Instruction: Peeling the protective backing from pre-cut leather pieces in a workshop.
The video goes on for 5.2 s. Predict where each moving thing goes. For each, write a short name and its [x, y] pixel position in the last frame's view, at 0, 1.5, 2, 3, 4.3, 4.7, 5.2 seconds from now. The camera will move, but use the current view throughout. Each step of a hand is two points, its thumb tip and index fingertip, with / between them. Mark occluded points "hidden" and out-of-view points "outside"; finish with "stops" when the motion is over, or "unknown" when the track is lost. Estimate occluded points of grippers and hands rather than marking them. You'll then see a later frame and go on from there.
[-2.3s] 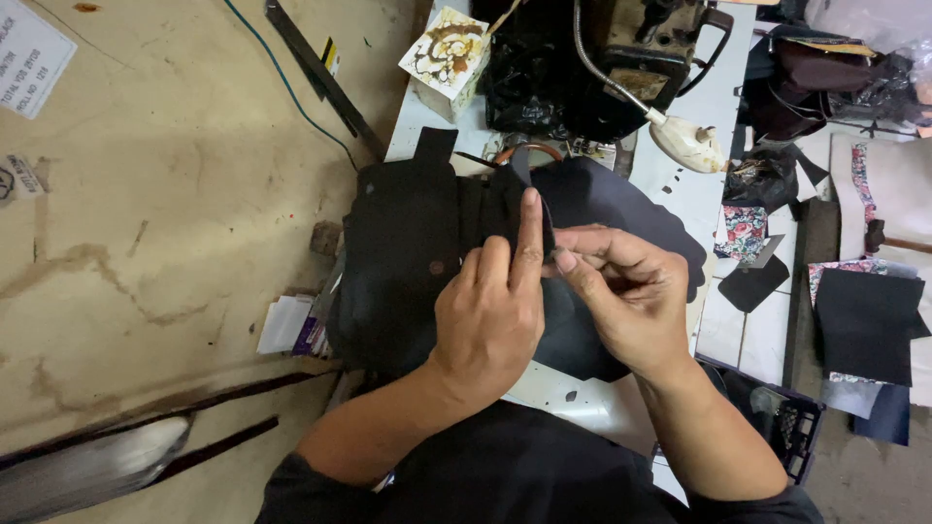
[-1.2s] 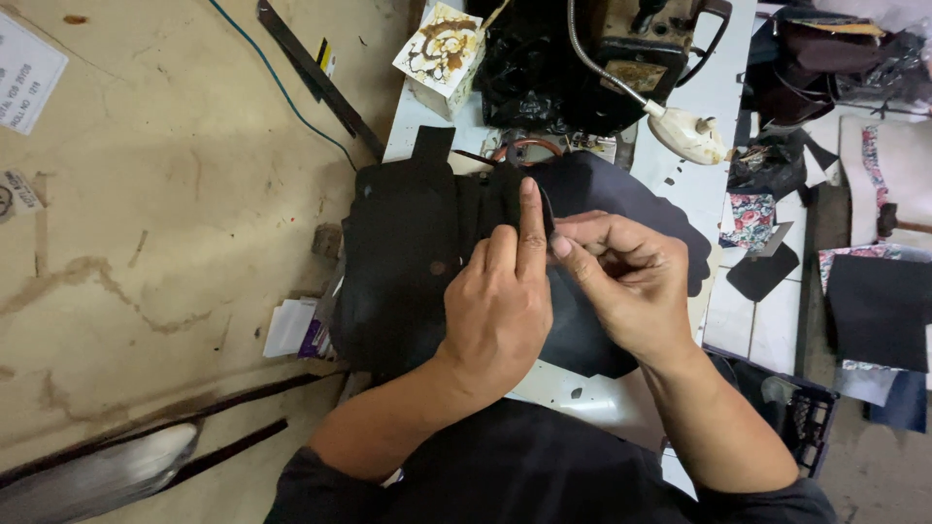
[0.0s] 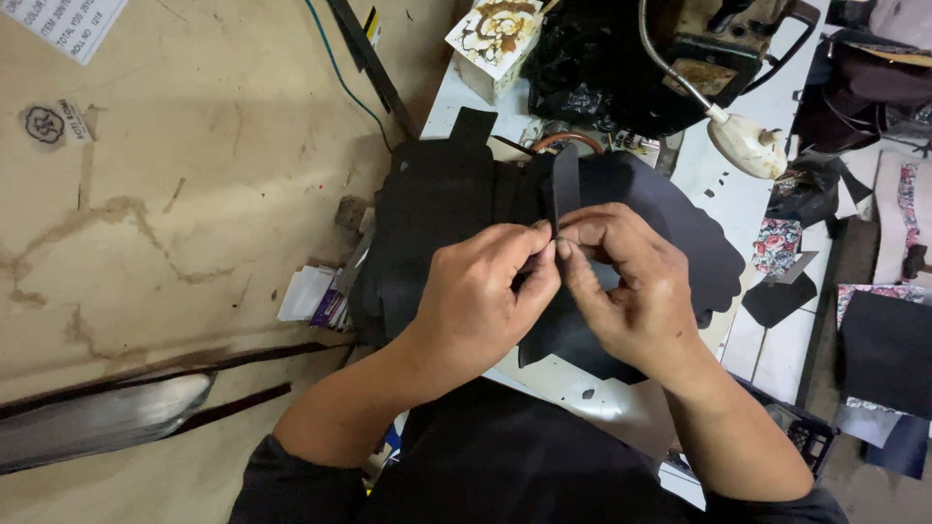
black leather piece with small hole: [559, 233] [612, 273] [617, 288] [648, 246] [676, 250] [706, 263] [708, 260]
left hand: [557, 250]/[554, 235] [605, 259]/[609, 259] [630, 256]/[611, 249] [651, 282]/[648, 284] [697, 281]/[672, 297] [721, 292]/[664, 322] [679, 294]/[656, 299]
right hand: [566, 244]/[560, 239] [624, 251]/[617, 245] [628, 263]/[620, 250] [679, 290]/[678, 269] [717, 275]/[694, 247] [726, 252]/[696, 262] [799, 372]/[689, 232]

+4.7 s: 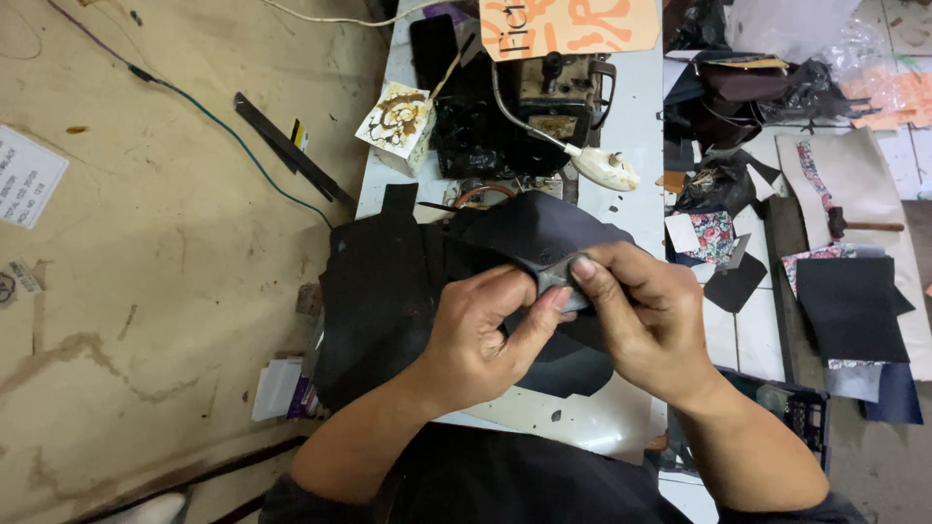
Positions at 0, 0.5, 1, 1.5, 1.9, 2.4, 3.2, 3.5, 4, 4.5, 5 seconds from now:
black leather piece with small hole: [561, 272] [549, 270] [530, 260] [551, 260] [524, 252] [549, 265] [540, 279] [525, 274] [547, 298] [564, 284] [552, 252]
grey backing sheet with white strip: [558, 295] [544, 297] [535, 297] [522, 294] [512, 305] [525, 311] [506, 307] [499, 318] [522, 340] [528, 324] [528, 338]
left hand: [568, 293]/[540, 328] [542, 302]/[535, 311] [544, 283]/[519, 302] [523, 295]/[529, 292] [519, 275]/[474, 305] [522, 279]/[490, 286] [480, 248]/[498, 223] [487, 253]/[500, 242] [521, 281]/[540, 276] [519, 274]/[541, 262] [524, 278]/[533, 270]
right hand: [577, 260]/[560, 274] [601, 339]/[534, 252] [560, 275]/[540, 254] [533, 313]/[543, 222] [546, 274]/[531, 255] [558, 254]/[537, 240] [565, 260]/[549, 250] [511, 307]/[504, 264] [549, 260]/[547, 276] [571, 249]/[564, 257] [536, 267]/[537, 272]

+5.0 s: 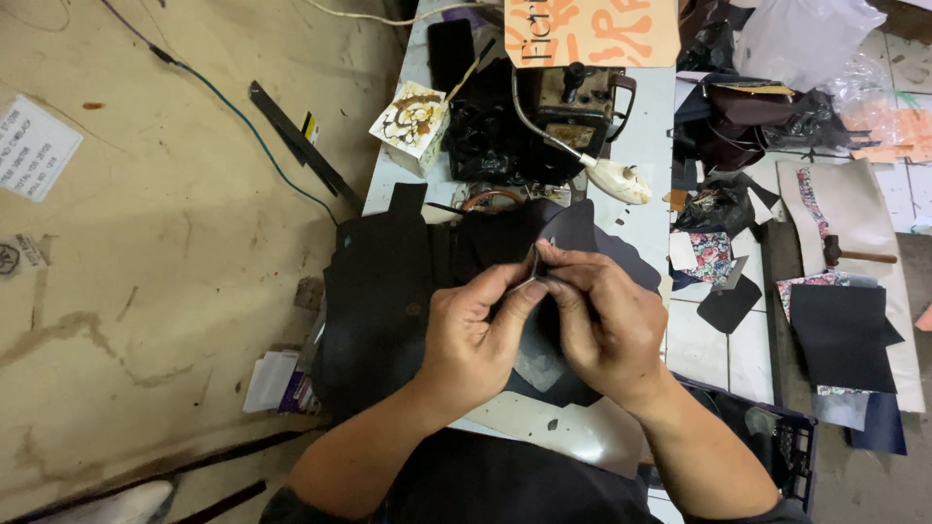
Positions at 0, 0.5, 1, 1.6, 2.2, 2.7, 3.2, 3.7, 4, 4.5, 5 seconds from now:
black leather piece with small hole: [565, 259] [581, 248] [588, 228] [586, 235] [557, 259] [554, 254] [560, 258] [549, 279] [547, 272] [525, 277] [535, 279]
grey backing sheet with white strip: [536, 344] [534, 322] [543, 335] [536, 318] [528, 347] [517, 348] [525, 347] [536, 363] [537, 362] [554, 365] [574, 368]
left hand: [536, 284]/[545, 276] [497, 276]/[523, 262] [544, 302]/[554, 257] [519, 312]/[539, 256] [520, 304]/[546, 269] [508, 295]/[530, 246] [513, 292]/[522, 284] [524, 326]/[526, 316] [521, 322]/[525, 300] [413, 266]/[376, 212] [549, 317]/[559, 267]
right hand: [549, 273]/[549, 278] [532, 318]/[592, 224] [587, 272]/[561, 269] [568, 278]/[572, 254] [562, 280]/[563, 282] [539, 331]/[531, 324] [593, 317]/[600, 283] [564, 296]/[568, 274] [569, 274]/[582, 240] [583, 267]/[587, 257] [553, 315]/[567, 327]

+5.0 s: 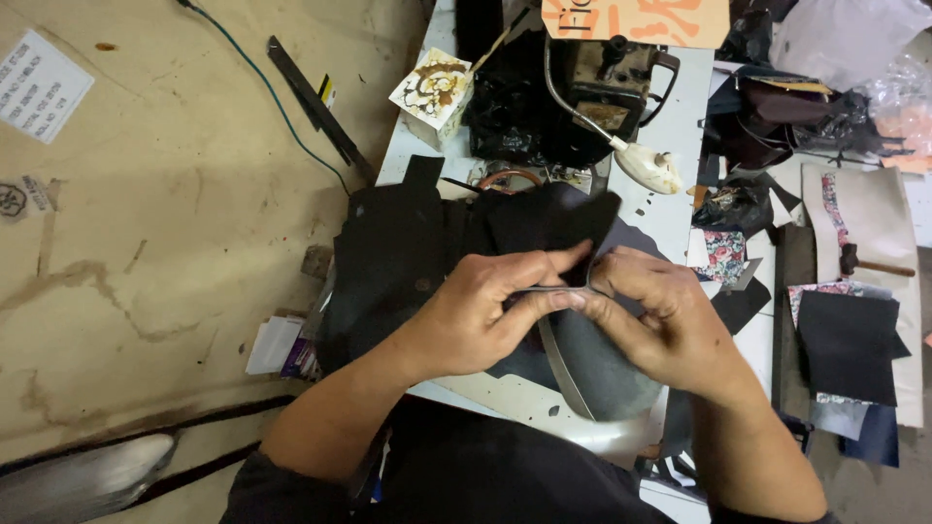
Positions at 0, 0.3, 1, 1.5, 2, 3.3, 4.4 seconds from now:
black leather piece with small hole: [561, 262] [543, 281] [569, 272] [574, 252] [568, 262] [565, 237] [528, 237]
grey backing sheet with white strip: [594, 357] [614, 347] [620, 379] [564, 357] [556, 359] [577, 330] [617, 284]
left hand: [574, 302]/[588, 252] [548, 276]/[540, 290] [582, 299]/[552, 313] [563, 300]/[590, 250] [569, 297]/[586, 248] [575, 276]/[586, 220] [509, 245]/[501, 162]
right hand: [577, 301]/[589, 314] [618, 300]/[622, 315] [599, 307]/[615, 338] [565, 303]/[592, 299] [579, 299]/[592, 322] [602, 272]/[588, 236] [679, 231]/[659, 231]

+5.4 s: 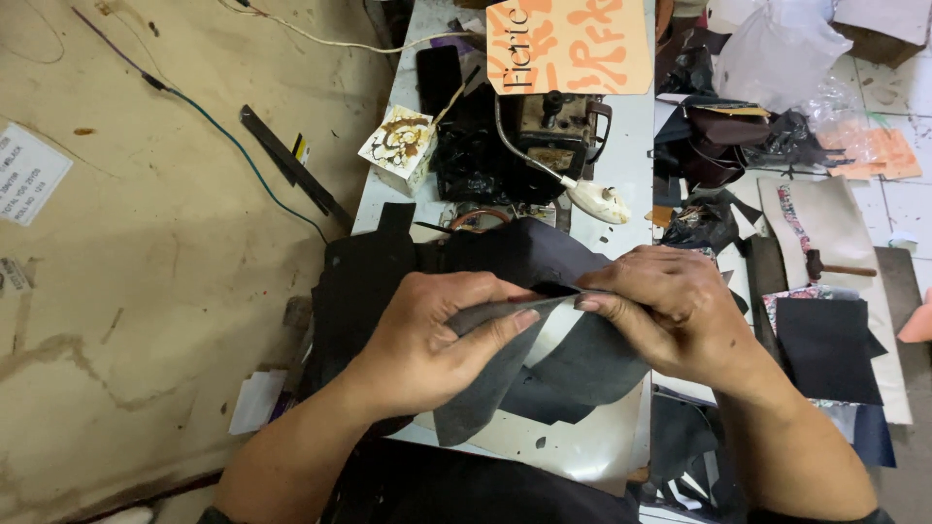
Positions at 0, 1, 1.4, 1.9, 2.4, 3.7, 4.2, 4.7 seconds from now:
black leather piece with small hole: [492, 349] [534, 325] [494, 403] [459, 420] [492, 378] [268, 283] [371, 323] [345, 326]
grey backing sheet with white strip: [582, 349] [558, 369] [574, 385] [580, 397] [564, 369] hidden hidden [823, 375]
left hand: [531, 319]/[537, 306] [568, 322]/[525, 328] [561, 375]/[512, 366] [519, 387]/[450, 372] [549, 386]/[491, 366] [187, 262]/[190, 263] [410, 430]/[404, 362] [423, 411]/[412, 334]
right hand: [580, 303]/[575, 292] [565, 320]/[575, 319] [570, 363]/[578, 354] [597, 369]/[582, 359] [549, 376]/[552, 325] unknown

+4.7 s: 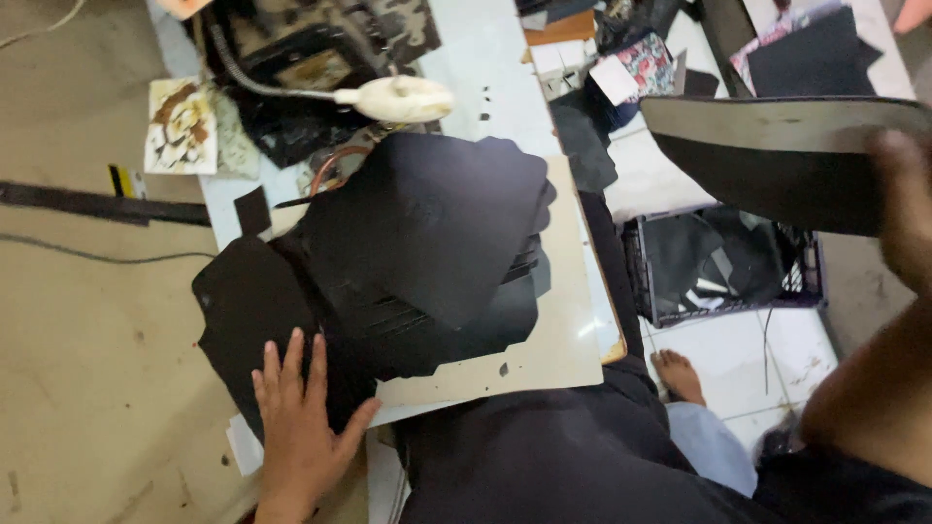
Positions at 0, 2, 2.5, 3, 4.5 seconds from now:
black leather piece with backing: [444, 226] [376, 233] [519, 15] [269, 80] [333, 309]
right hand: [894, 131]/[866, 126] [398, 308]/[363, 286] [889, 32]/outside [374, 87]/[380, 31] [333, 405]/[307, 372]

